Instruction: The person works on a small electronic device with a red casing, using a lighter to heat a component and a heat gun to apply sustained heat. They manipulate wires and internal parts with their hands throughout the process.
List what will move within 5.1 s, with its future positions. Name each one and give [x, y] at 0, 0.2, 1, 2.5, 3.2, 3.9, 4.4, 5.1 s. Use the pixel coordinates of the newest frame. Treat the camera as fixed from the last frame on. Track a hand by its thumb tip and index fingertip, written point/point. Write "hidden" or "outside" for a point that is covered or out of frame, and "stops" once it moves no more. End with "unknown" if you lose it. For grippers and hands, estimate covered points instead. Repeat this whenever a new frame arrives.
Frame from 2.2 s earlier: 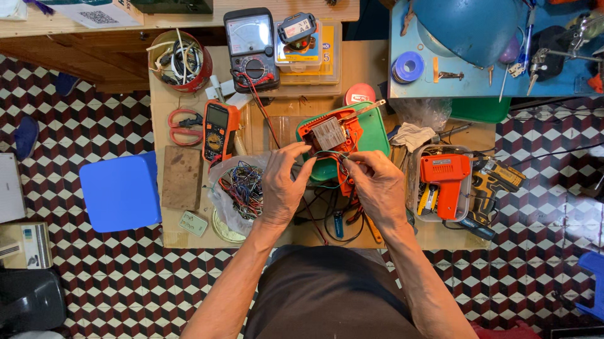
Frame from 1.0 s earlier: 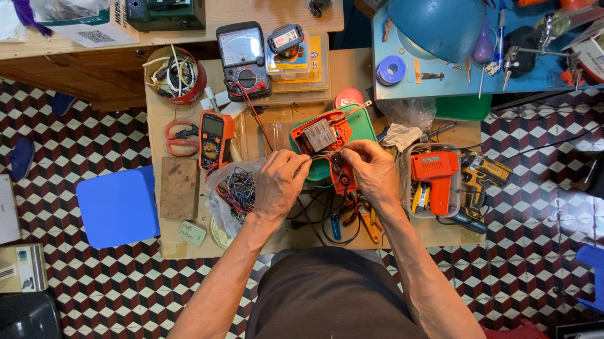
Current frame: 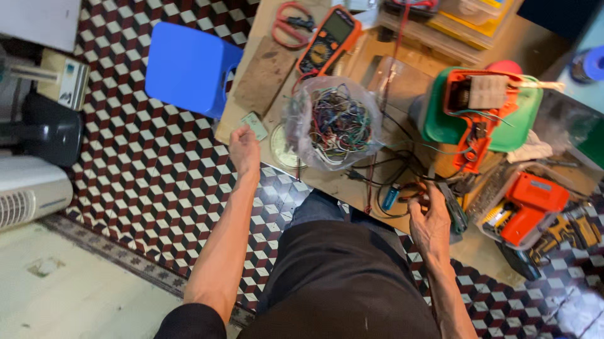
pale green note card: [253, 126] [260, 126] [179, 162] [247, 116] stops
grey transformer with copper coil: [484, 92] [484, 92] [484, 92] [496, 109] [501, 101] [523, 90] [506, 31] [526, 34]
open red device casing: [478, 130] [478, 130] [478, 130] [492, 151] [509, 148] [519, 148] [530, 132] outside
left hand: [250, 129]/[249, 129] [272, 130]/[254, 132] [161, 168]/[172, 152] [509, 112]/[520, 78] [497, 118]/[499, 88] [529, 112]/[515, 84] [514, 25]/[491, 32] [529, 23]/[519, 50]
right hand: [413, 198]/[422, 181] [397, 210]/[404, 188] [333, 192]/[330, 175] [475, 217]/[472, 202] [494, 165]/[496, 148] [489, 169]/[494, 146] [493, 163]/[500, 142] [564, 120]/[597, 107]

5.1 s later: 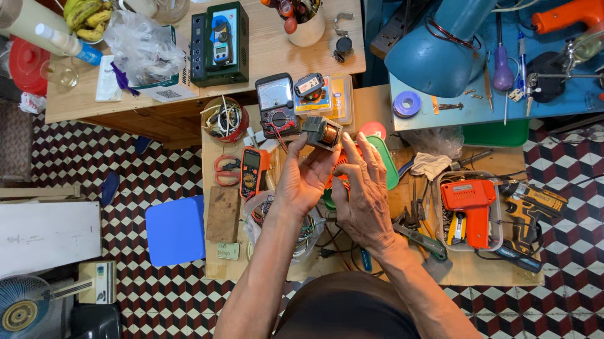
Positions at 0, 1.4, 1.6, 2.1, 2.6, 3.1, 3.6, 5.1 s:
grey transformer with copper coil: [322, 132] [323, 136] [325, 140] [325, 142] [315, 142] [310, 149] [308, 150] [348, 161]
left hand: [302, 136]/[325, 141] [313, 145]/[314, 142] [314, 149]/[314, 145] [315, 151]/[315, 146] [299, 149]/[314, 148] [289, 151]/[315, 154] [287, 153]/[312, 154] [349, 177]/[337, 149]
right hand: [338, 180]/[339, 168] [344, 176]/[344, 166] [352, 153]/[349, 143] [349, 150]/[348, 138] [355, 153]/[348, 140] [346, 160]/[340, 140] [342, 164]/[338, 142] [405, 192]/[407, 176]

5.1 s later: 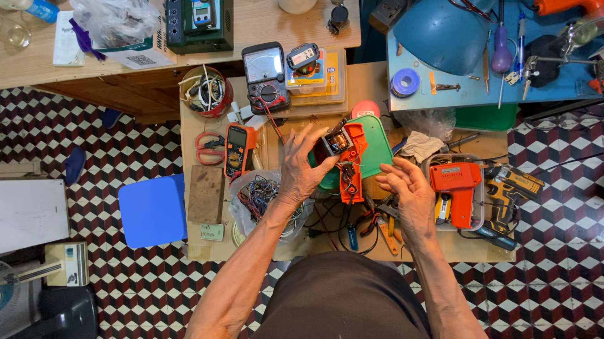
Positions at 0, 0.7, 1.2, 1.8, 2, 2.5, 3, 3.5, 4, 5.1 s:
grey transformer with copper coil: [336, 142] [336, 149] [346, 146] [347, 150] [345, 150] [345, 148] [345, 148] [345, 148] [341, 151] [338, 151]
left hand: [336, 159]/[324, 129] [343, 162]/[326, 137] [354, 162]/[336, 132] [354, 165]/[335, 132] [337, 160]/[320, 136] [340, 177]/[334, 165] [333, 166]/[328, 158] [325, 172]/[320, 161] [332, 158]/[327, 145] [338, 177]/[331, 169]
right hand: [393, 175]/[395, 159] [376, 165]/[378, 150] [386, 172]/[389, 157] [394, 178]/[395, 162] [400, 173]/[398, 158] [406, 152]/[399, 143] [395, 149]/[388, 143] [388, 141]/[379, 139] [383, 142]/[376, 138] [374, 143]/[376, 140]

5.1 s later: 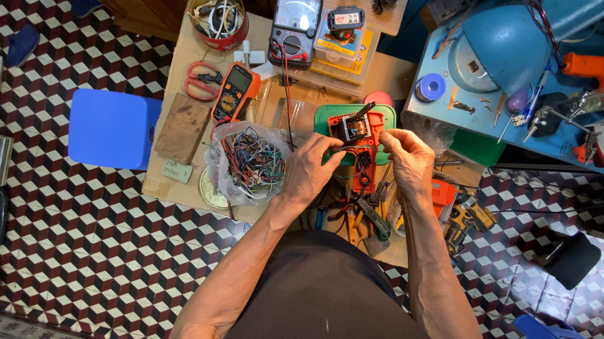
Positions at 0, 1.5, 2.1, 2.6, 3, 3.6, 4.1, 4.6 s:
left hand: [342, 155]/[338, 144] [344, 166]/[348, 157] [352, 164]/[352, 156] [372, 148]/[367, 138] [371, 140]/[368, 138] [368, 139]/[366, 134] [341, 133]/[343, 125] [354, 160]/[353, 143]
right hand: [384, 135]/[383, 133] [375, 144]/[373, 140] [386, 136]/[386, 130] [378, 132]/[376, 130] [389, 127]/[382, 122] [392, 129]/[387, 123] [409, 138]/[401, 135] [383, 151]/[376, 152]

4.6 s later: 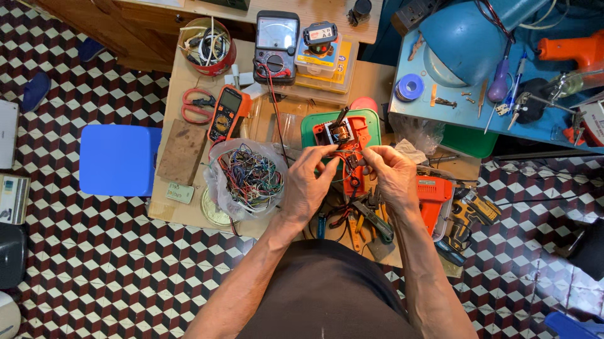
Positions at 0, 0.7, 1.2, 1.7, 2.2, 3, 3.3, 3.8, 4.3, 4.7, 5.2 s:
left hand: [337, 162]/[334, 146] [330, 148]/[329, 146] [330, 148]/[329, 146] [332, 148]/[332, 147] [336, 150]/[335, 148] [340, 152]/[339, 149] [341, 150]/[339, 146] [344, 149]/[340, 147] [342, 144]/[342, 139] [349, 146]/[345, 143] [350, 148]/[346, 146]
right hand: [367, 151]/[362, 153] [361, 146]/[359, 137] [353, 143]/[357, 140] [356, 142]/[357, 141] [361, 140]/[356, 141] [376, 142]/[371, 144] [386, 154]/[380, 155] [401, 172]/[396, 171] [419, 212]/[412, 210] [433, 233]/[429, 233] [440, 227]/[436, 225]

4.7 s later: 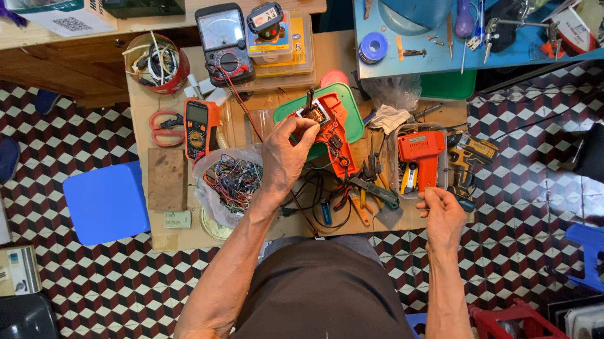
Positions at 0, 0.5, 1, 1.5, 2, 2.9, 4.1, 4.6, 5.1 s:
grey transformer with copper coil: [314, 115] [314, 115] [314, 115] [311, 123] stops
red soldering gun: [422, 150] [422, 150] [422, 150] [422, 150] [422, 150] [422, 150] [414, 157] [478, 187] [404, 183]
left hand: [316, 128]/[311, 125] [317, 129]/[314, 128] [316, 132]/[313, 128] [313, 142]/[290, 117] [307, 137]/[290, 107] [316, 137]/[311, 131] [311, 135]/[308, 132] [306, 138]/[302, 136] [300, 138]/[297, 132]
right hand: [429, 189]/[425, 189] [435, 180]/[431, 180] [424, 168]/[421, 167] [357, 145]/[354, 142] [328, 133]/[327, 127] [330, 133]/[327, 126] [407, 182]/[431, 164] [432, 202]/[442, 181] [366, 198]/[368, 194]

